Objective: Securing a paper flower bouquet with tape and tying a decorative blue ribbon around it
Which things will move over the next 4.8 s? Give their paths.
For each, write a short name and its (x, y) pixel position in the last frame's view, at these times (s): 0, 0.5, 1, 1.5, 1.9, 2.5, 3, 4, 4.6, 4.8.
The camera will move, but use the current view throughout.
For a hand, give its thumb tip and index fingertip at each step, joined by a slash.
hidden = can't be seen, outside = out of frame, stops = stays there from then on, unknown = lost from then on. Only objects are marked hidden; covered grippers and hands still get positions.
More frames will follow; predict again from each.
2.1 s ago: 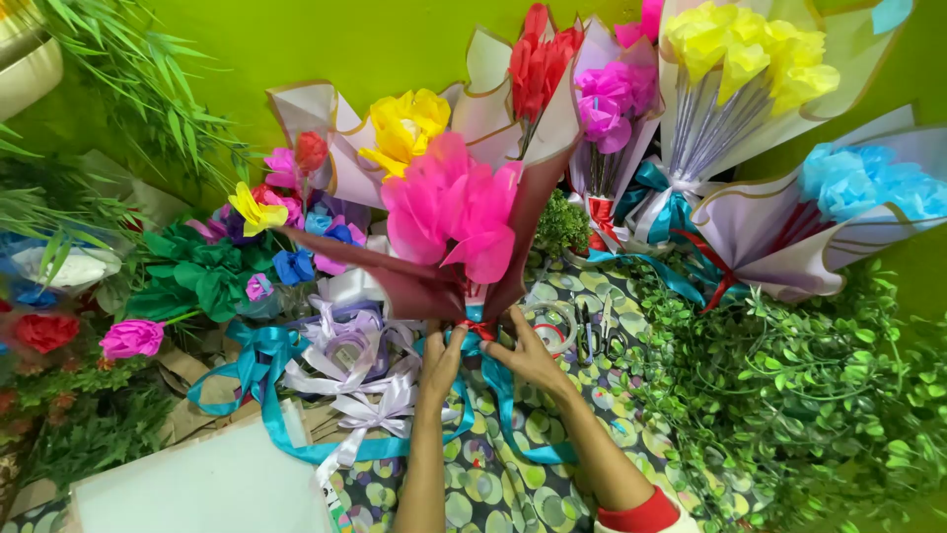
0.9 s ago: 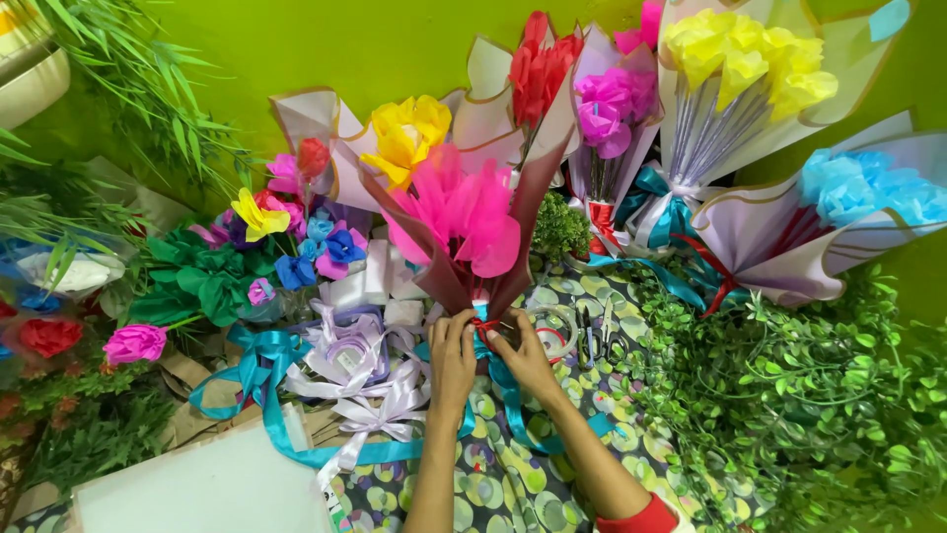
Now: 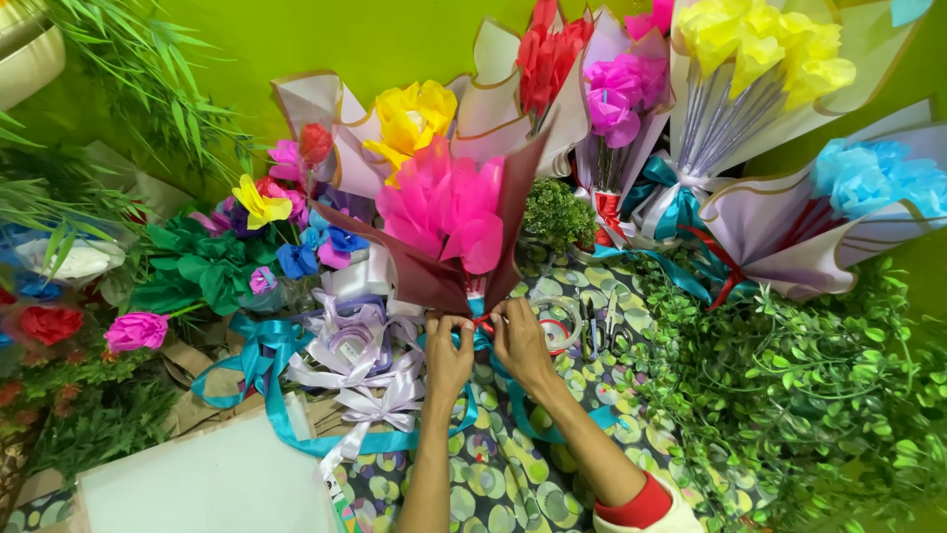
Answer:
pink paper flower bouquet in maroon wrap: (459, 241) (454, 241) (460, 245) (456, 244) (502, 224) (600, 218) (553, 226) (461, 251) (440, 258) (437, 249)
teal satin ribbon: (513, 391) (513, 391) (513, 391) (483, 352) (523, 368) (567, 385) (549, 379) (493, 358) (490, 354) (496, 345)
left hand: (467, 325)/(465, 327) (468, 323)/(466, 326) (446, 328)/(450, 330) (486, 337)/(454, 327) (473, 333)/(477, 315) (499, 337)/(499, 316) (474, 326)/(476, 318) (470, 370)/(457, 330) (481, 358)/(479, 363) (464, 361)/(467, 380)
right hand: (494, 316)/(495, 314) (516, 305)/(511, 298) (525, 318)/(528, 307) (481, 361)/(500, 304) (494, 353)/(512, 309) (570, 353)/(543, 304) (530, 359)/(524, 313) (515, 381)/(515, 345) (485, 383)/(500, 310) (488, 376)/(506, 303)

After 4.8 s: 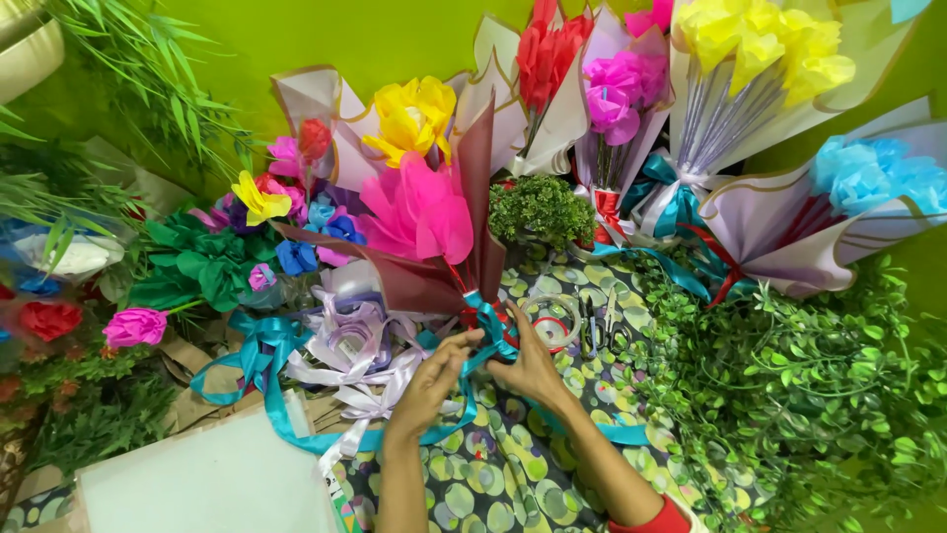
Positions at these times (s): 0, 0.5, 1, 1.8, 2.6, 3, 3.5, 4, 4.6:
pink paper flower bouquet in maroon wrap: (435, 246) (483, 194) (481, 190) (581, 172) (453, 200) (464, 226) (420, 232) (390, 217) (497, 249)
teal satin ribbon: (490, 338) (489, 350) (512, 352) (469, 338) (543, 351) (550, 324) (559, 394) (531, 307) (573, 398)
left hand: (461, 358)/(464, 376) (467, 354)/(467, 332) (494, 339)/(492, 322) (333, 339)/(317, 336) (473, 322)/(455, 279) (482, 360)/(495, 327) (451, 349)/(465, 321) (427, 340)/(440, 313) (497, 381)/(505, 348)
right hand: (486, 373)/(504, 300) (492, 345)/(536, 284) (499, 342)/(545, 289) (533, 313)/(571, 285) (549, 327)/(535, 280) (526, 311)/(514, 286) (555, 353)/(530, 308) (557, 302)/(538, 291) (534, 340)/(528, 340)

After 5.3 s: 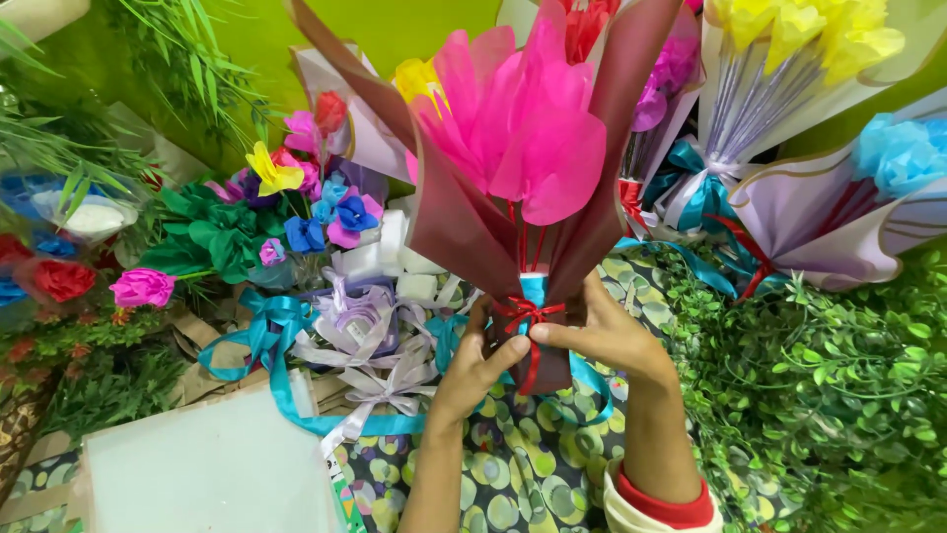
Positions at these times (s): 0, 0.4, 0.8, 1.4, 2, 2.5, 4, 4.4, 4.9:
pink paper flower bouquet in maroon wrap: (521, 200) (603, 167) (625, 176) (633, 174) (606, 176) (555, 176) (441, 217) (429, 214) (370, 207)
teal satin ribbon: (583, 376) (583, 376) (583, 376) (583, 376) (519, 333) (523, 341) (564, 339) (544, 303) (560, 289)
left hand: (529, 337)/(511, 286) (467, 425)/(446, 407) (450, 278)/(452, 282) (392, 266)/(393, 243) (493, 329)/(498, 320) (512, 315)/(516, 308) (486, 322)/(499, 316) (472, 323)/(484, 312) (439, 307)/(431, 281)
right hand: (526, 333)/(542, 248) (591, 299)/(617, 232) (609, 311)/(606, 254) (628, 303)/(609, 250) (609, 301)/(600, 249) (572, 306)/(564, 262) (520, 277)/(500, 282) (552, 275)/(533, 266) (588, 291)/(584, 287)

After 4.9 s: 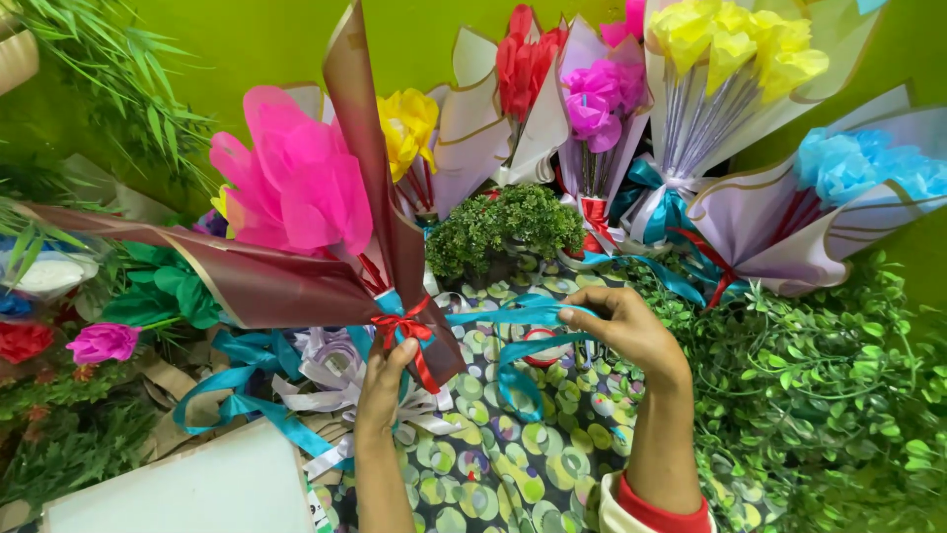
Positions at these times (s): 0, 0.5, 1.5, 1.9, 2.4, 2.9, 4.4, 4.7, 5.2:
pink paper flower bouquet in maroon wrap: (337, 244) (445, 261) (350, 250) (408, 250) (439, 245) (449, 244) (463, 245) (463, 241) (467, 249)
teal satin ribbon: (525, 317) (524, 380) (538, 326) (534, 313) (524, 366) (544, 383) (516, 400) (514, 394) (525, 405)
left hand: (413, 339)/(405, 313) (468, 389)/(485, 363) (406, 357)/(409, 343) (455, 370)/(452, 335) (480, 353)/(454, 305) (451, 332)/(465, 321) (472, 339)/(451, 330) (472, 339)/(447, 327) (478, 342)/(465, 331)
right hand: (558, 313)/(554, 310) (498, 348)/(496, 356) (568, 318)/(558, 318) (534, 291)/(525, 298) (509, 360)/(489, 311) (499, 368)/(472, 310) (493, 330)/(489, 329) (493, 329)/(484, 321) (489, 319)/(477, 326)

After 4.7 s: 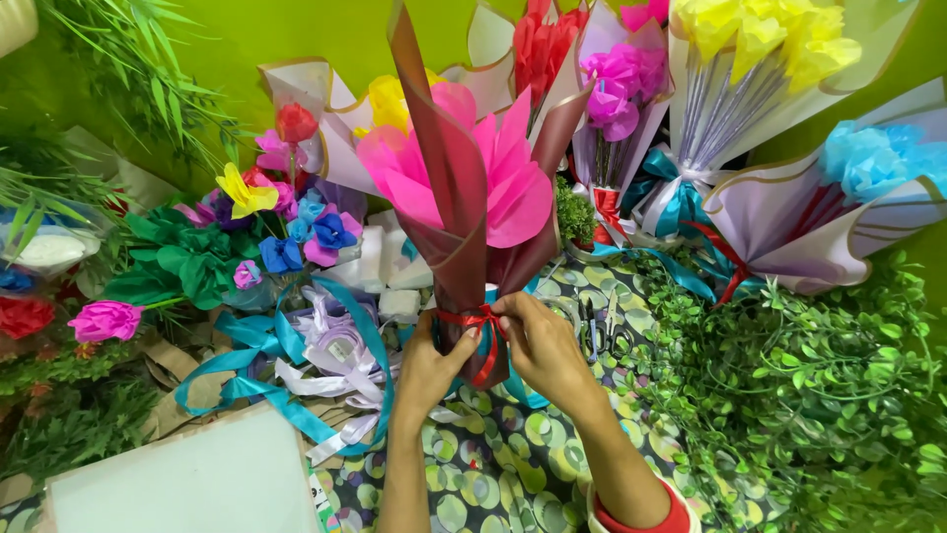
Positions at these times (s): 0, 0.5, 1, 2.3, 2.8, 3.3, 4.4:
pink paper flower bouquet in maroon wrap: (473, 230) (479, 241) (462, 240) (424, 249) (462, 288) (466, 267) (423, 281)
teal satin ribbon: (522, 388) (533, 399) (537, 365) (533, 343) (536, 385) (535, 386) (509, 332)
left hand: (480, 331)/(454, 318) (487, 334)/(472, 321) (482, 320)/(481, 321) (439, 350)/(450, 345) (483, 362)/(474, 351) (457, 354)/(433, 339) (389, 340)/(363, 314)
right hand: (502, 321)/(493, 312) (500, 311)/(487, 318) (509, 305)/(507, 293) (522, 336)/(516, 339) (499, 363)/(517, 361) (483, 356)/(501, 358) (518, 340)/(506, 315)

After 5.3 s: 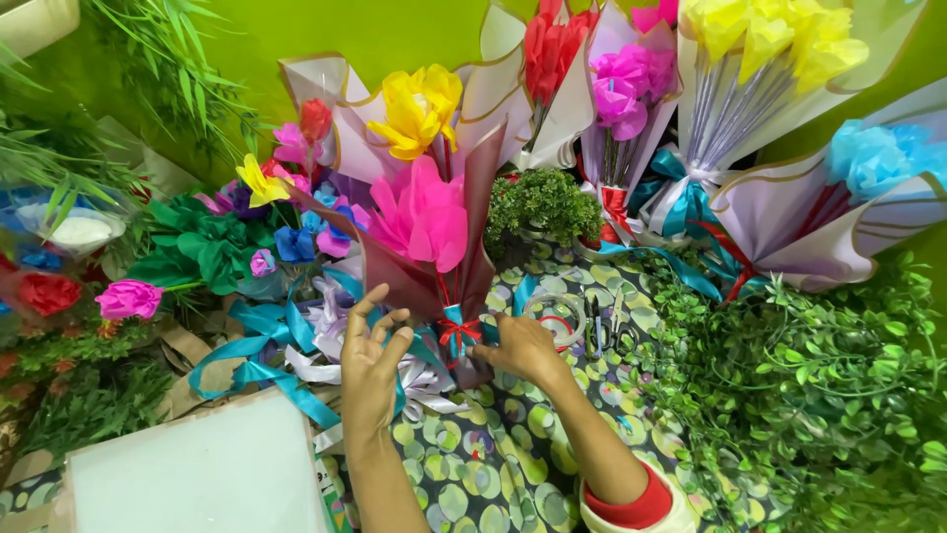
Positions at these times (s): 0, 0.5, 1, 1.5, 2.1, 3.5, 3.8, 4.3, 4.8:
teal satin ribbon: (496, 326) (499, 325) (499, 315) (497, 312) (511, 350) (496, 332) (477, 363) (479, 345) (488, 368)
left hand: (408, 328)/(382, 285) (368, 346)/(378, 314) (312, 345)/(318, 304) (394, 340)/(397, 315) (431, 330)/(446, 323) (463, 341)/(469, 329) (480, 342)/(482, 331) (479, 338)/(475, 334) (460, 342)/(446, 348)
right hand: (472, 351)/(498, 326) (513, 341)/(504, 309) (635, 281)/(634, 259) (588, 298)/(572, 293) (524, 315)/(519, 315) (567, 290)/(558, 288) (505, 345)/(489, 314) (502, 332)/(497, 308) (599, 315)/(608, 298)

